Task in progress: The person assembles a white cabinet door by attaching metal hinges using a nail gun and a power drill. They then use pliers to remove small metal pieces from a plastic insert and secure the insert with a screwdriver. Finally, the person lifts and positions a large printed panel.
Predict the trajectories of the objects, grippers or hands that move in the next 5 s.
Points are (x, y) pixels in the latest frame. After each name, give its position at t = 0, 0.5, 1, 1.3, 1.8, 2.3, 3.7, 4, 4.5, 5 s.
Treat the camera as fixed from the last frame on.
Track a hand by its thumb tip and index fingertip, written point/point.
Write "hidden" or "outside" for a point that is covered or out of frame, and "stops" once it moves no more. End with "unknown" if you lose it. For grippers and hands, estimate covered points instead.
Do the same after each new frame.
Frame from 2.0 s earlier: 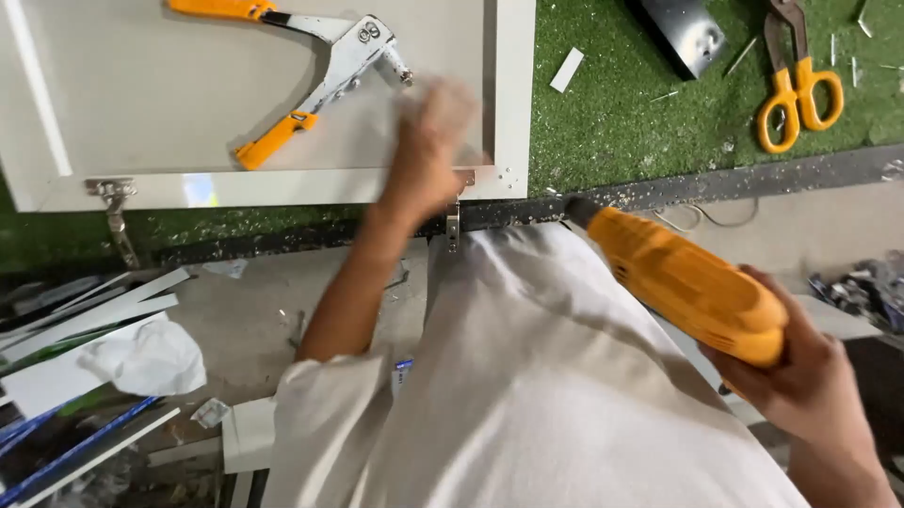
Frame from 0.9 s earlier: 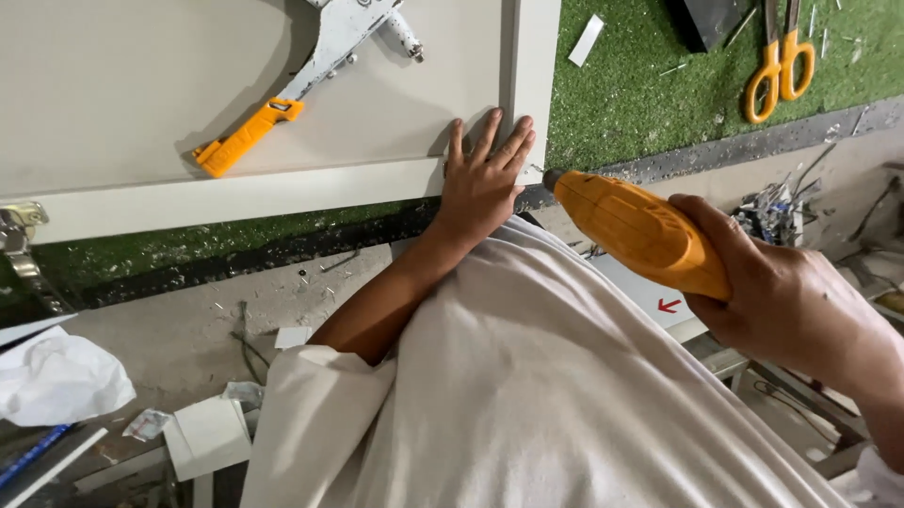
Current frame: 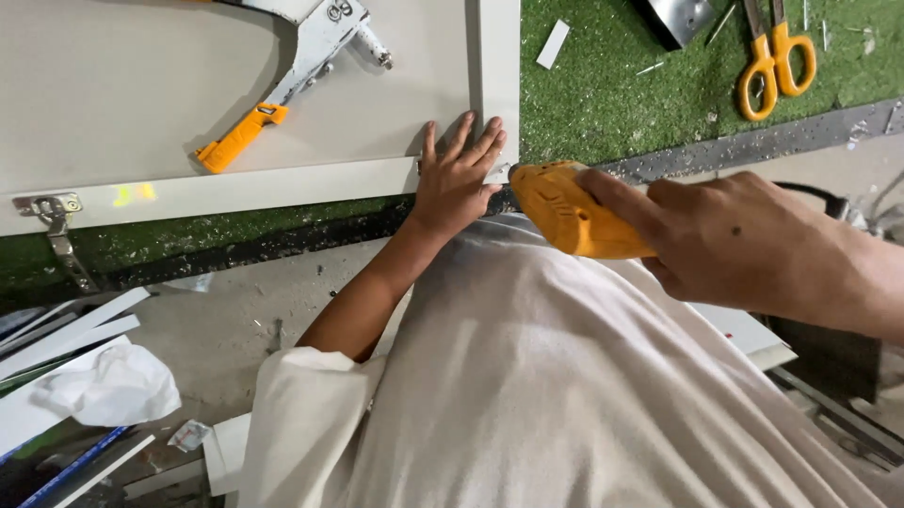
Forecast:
orange power drill: (576, 212) outside outside outside stops
silver rivet gun with orange handles: (304, 63) (304, 63) (296, 46) (403, 269) (610, 294) (549, 431) (624, 272) (585, 240) (558, 245) (542, 250)
small metal rivet: hidden hidden hidden hidden hidden (603, 369) (591, 193) (533, 168) hidden hidden
left hand: (497, 186)/(505, 133) (483, 166)/(482, 114) (310, 83)/(276, 87) (409, 288)/(380, 291) (621, 309)/(593, 286) (563, 429)/(552, 420) (633, 307)/(640, 286) (601, 199)/(585, 188) (554, 197)/(564, 191) (534, 171)/(556, 185)
right hand: (658, 242)/(595, 179) outside outside (828, 45)/(848, 27) (789, 176)/(792, 169) (608, 366)/(619, 357) (612, 269)/(603, 263) (587, 226)/(588, 237) (552, 239)/(567, 255) (524, 259)/(546, 229)

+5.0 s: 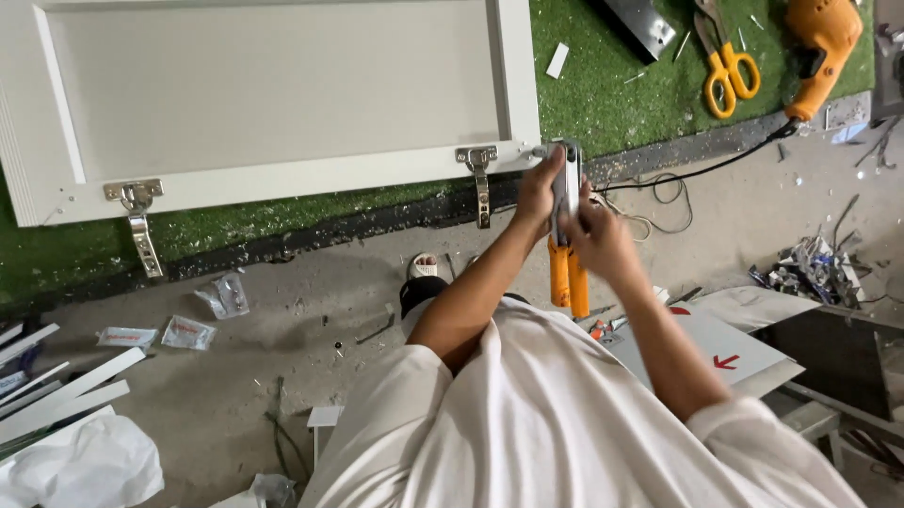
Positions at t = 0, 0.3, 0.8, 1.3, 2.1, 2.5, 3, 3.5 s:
silver rivet gun with orange handles: (568, 219) (572, 209) (570, 213) (579, 203) (570, 203) (555, 200) (570, 198) (562, 198)
left hand: (555, 145)/(573, 163) (539, 137)/(566, 163) (551, 140)/(572, 163) (566, 152)/(578, 178) (556, 139)/(567, 174) (548, 131)/(568, 158) (554, 141)/(568, 140) (548, 127)/(571, 153)
right hand: (553, 227)/(567, 204) (574, 267)/(580, 272) (568, 253)/(572, 269) (608, 264)/(618, 228) (590, 238)/(598, 242) (551, 239)/(559, 250) (581, 232)/(585, 241) (555, 237)/(564, 245)

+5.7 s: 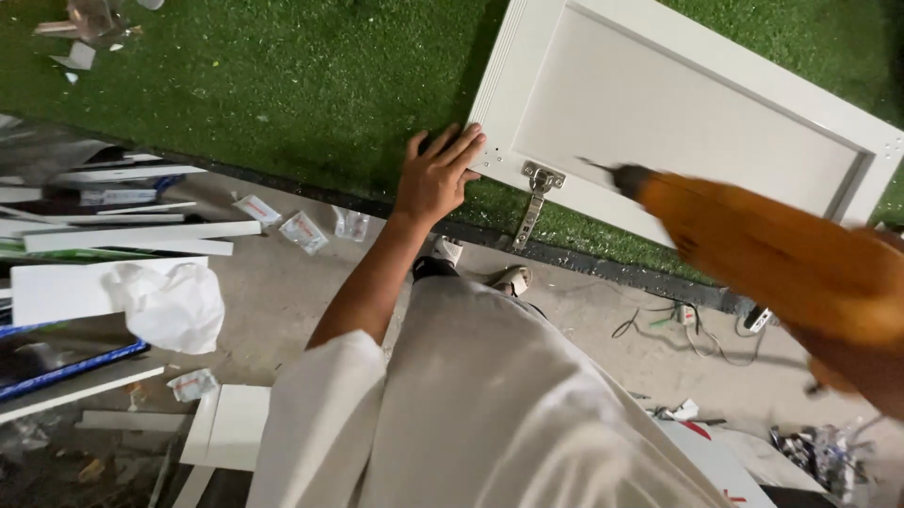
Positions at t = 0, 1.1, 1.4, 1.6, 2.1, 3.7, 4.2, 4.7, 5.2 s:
orange power drill: (770, 254) (591, 154) (597, 158) (597, 150) (578, 154) (716, 128) outside outside outside
silver rivet gun with orange handles: hidden (891, 277) (891, 277) (891, 277) (891, 277) (891, 277) (891, 277) (891, 277) (830, 274)
left hand: (475, 168)/(484, 138) (471, 167)/(471, 149) (473, 169)/(468, 153) (477, 168)/(467, 156) (475, 168)/(476, 154) (477, 162)/(483, 141) (451, 159)/(459, 135) (695, 184)/(702, 136) (840, 305)/(861, 306)
right hand: (714, 251)/(596, 191) (601, 198)/(564, 118) (609, 190)/(568, 125) (617, 177)/(576, 113) (607, 190)/(582, 131) (752, 204)/(734, 99) outside outside outside

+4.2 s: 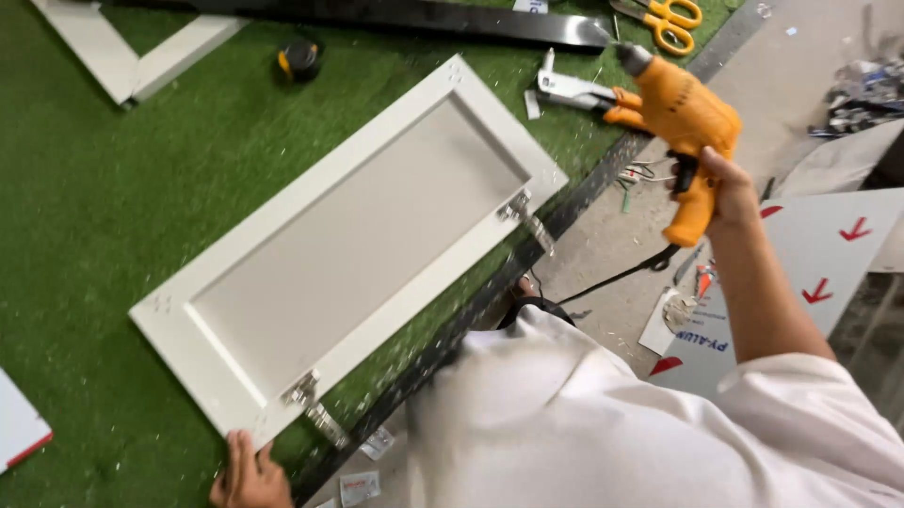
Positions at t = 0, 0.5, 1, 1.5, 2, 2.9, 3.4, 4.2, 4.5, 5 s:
orange power drill: (688, 120) (725, 3) outside outside hidden hidden hidden hidden hidden hidden
silver rivet gun with orange handles: (590, 97) (590, 97) (573, 129) (475, 108) outside outside outside (419, 397) (479, 308) (381, 404)
small metal rivet: hidden hidden hidden hidden hidden (519, 481) (512, 454) (472, 273) (489, 194) (284, 410)
left hand: (262, 446)/(244, 435) (335, 322)/(300, 299) (606, 135)/(618, 115) (477, 79)/(399, 45) outside outside outside outside/(361, 507) (472, 433)/(412, 391) (462, 442)/(374, 442)
right hand: (703, 153)/(679, 148) (749, 4)/(723, 14) outside (595, 100)/(597, 98) (557, 223)/(548, 217) (553, 497)/(528, 476) (517, 432)/(513, 439) (464, 377)/(468, 378) (521, 302)/(454, 290) (357, 432)/(372, 415)

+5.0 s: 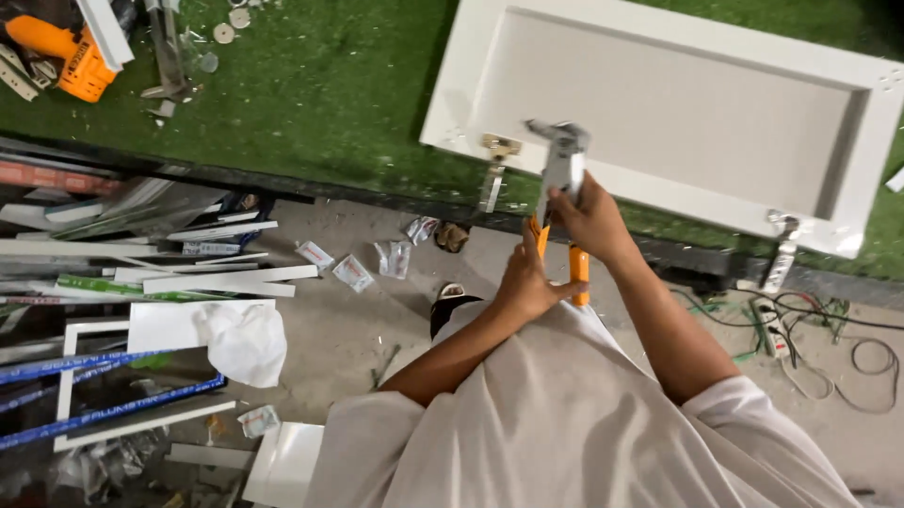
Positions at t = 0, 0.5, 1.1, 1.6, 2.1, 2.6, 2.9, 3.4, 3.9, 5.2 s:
silver rivet gun with orange handles: (561, 205) (472, 188) (459, 173) (461, 196) (462, 187) (457, 192) (452, 192) (473, 195) (467, 199) hidden
left hand: (591, 285)/(525, 219) (497, 255)/(468, 213) (453, 223)/(482, 200) (476, 265)/(469, 236) (464, 251)/(481, 256) (471, 276)/(472, 273) (462, 264)/(473, 279) (477, 278)/(474, 275) (456, 247)/(478, 273) unknown
right hand: (544, 194)/(557, 200) (456, 178)/(483, 175) (463, 150)/(476, 167) (430, 167)/(466, 162) (447, 187)/(470, 190) (422, 220)/(437, 232) (437, 171)/(451, 164) (451, 215)/(462, 216) (455, 222)/(469, 196) outside

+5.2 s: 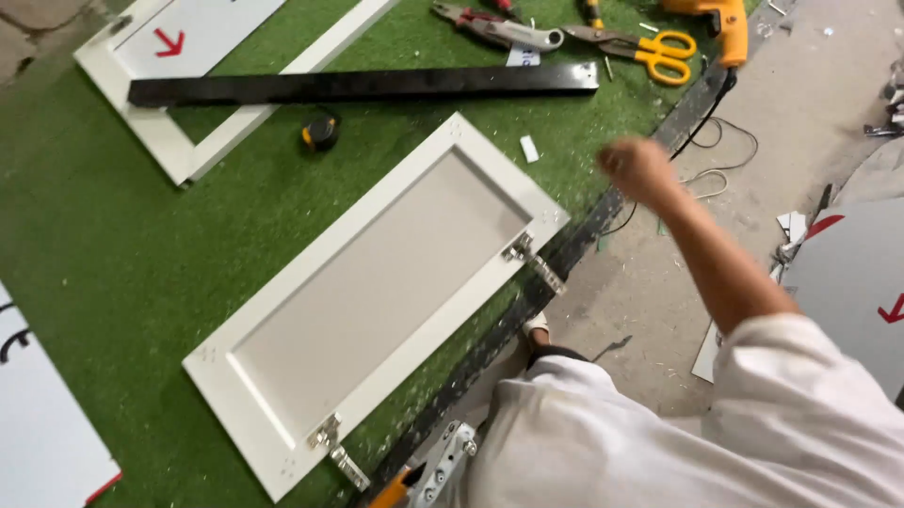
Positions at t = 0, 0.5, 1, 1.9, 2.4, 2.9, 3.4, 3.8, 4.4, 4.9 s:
silver rivet gun with orange handles: hidden hidden (459, 338) (413, 454) (395, 483) (368, 448) (365, 441) (353, 454) (365, 452) (363, 459)
small metal rivet: hidden hidden hidden (444, 409) (427, 399) (388, 361) (287, 433) hidden hidden hidden
right hand: (607, 158)/(600, 154) (638, 38)/(641, 30) (530, 145)/(523, 139) (445, 392)/(444, 388) (432, 448)/(403, 364) (381, 429)/(365, 401) (317, 463)/(335, 424) (316, 463)/(325, 430) outside/(337, 472) (379, 491)/(378, 461)

